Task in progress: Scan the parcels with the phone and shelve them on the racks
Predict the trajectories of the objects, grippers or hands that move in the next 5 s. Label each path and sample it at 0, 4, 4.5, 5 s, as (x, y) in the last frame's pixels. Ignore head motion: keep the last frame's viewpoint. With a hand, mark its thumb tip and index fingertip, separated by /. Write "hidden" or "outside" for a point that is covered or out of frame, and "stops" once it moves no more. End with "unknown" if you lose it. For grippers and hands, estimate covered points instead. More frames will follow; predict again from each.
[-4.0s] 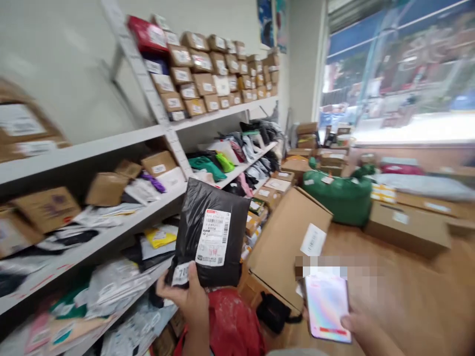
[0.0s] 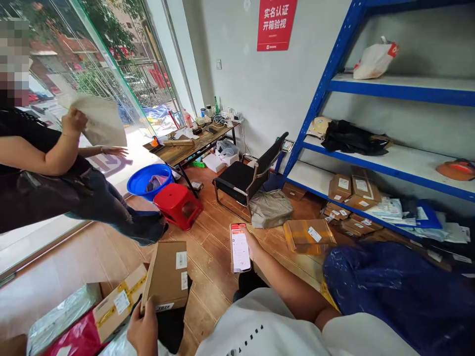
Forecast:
smartphone: (240, 247) (207, 143) stops
slim cardboard box labeled 1014: (166, 306) (178, 126) (177, 118) (177, 118)
wide flat cardboard box with two labels: (167, 274) hidden (160, 117) (159, 114)
black plastic mailer bag: (171, 326) hidden (169, 128) (157, 126)
right hand: (238, 227)/(233, 234) (187, 128)/(187, 128) (170, 118)/(170, 122) (165, 113)/(166, 117)

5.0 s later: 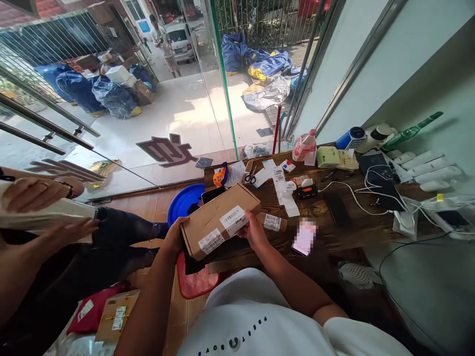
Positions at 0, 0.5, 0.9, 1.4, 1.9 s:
wide flat cardboard box with two labels: (220, 221) (223, 220) (230, 215) (251, 217) (268, 221)
black plastic mailer bag: (194, 262) (195, 255) (181, 245) (173, 233) (207, 229)
left hand: (188, 219)/(195, 219) (179, 219)/(191, 218) (172, 245)/(164, 233) (148, 260)/(132, 247) (170, 258)/(155, 243)
right hand: (245, 209)/(242, 216) (246, 216)/(240, 220) (250, 214)/(244, 218) (264, 221)/(258, 222) (229, 252)/(229, 230)

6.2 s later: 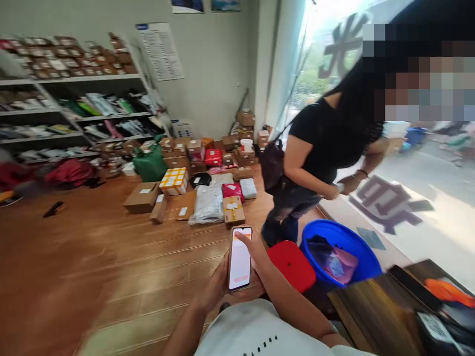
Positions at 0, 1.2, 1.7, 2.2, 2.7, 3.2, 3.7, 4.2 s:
smartphone: (240, 258) (62, 189) (13, 174) (24, 156) (13, 147) (4, 140) (23, 134) (38, 128)
right hand: (236, 232)/(239, 229) (59, 189)/(61, 185) (13, 175)/(17, 173) (25, 155)/(27, 156) (11, 146)/(14, 145) (6, 140)/(6, 140) (26, 135)/(25, 134) (38, 127)/(38, 127)

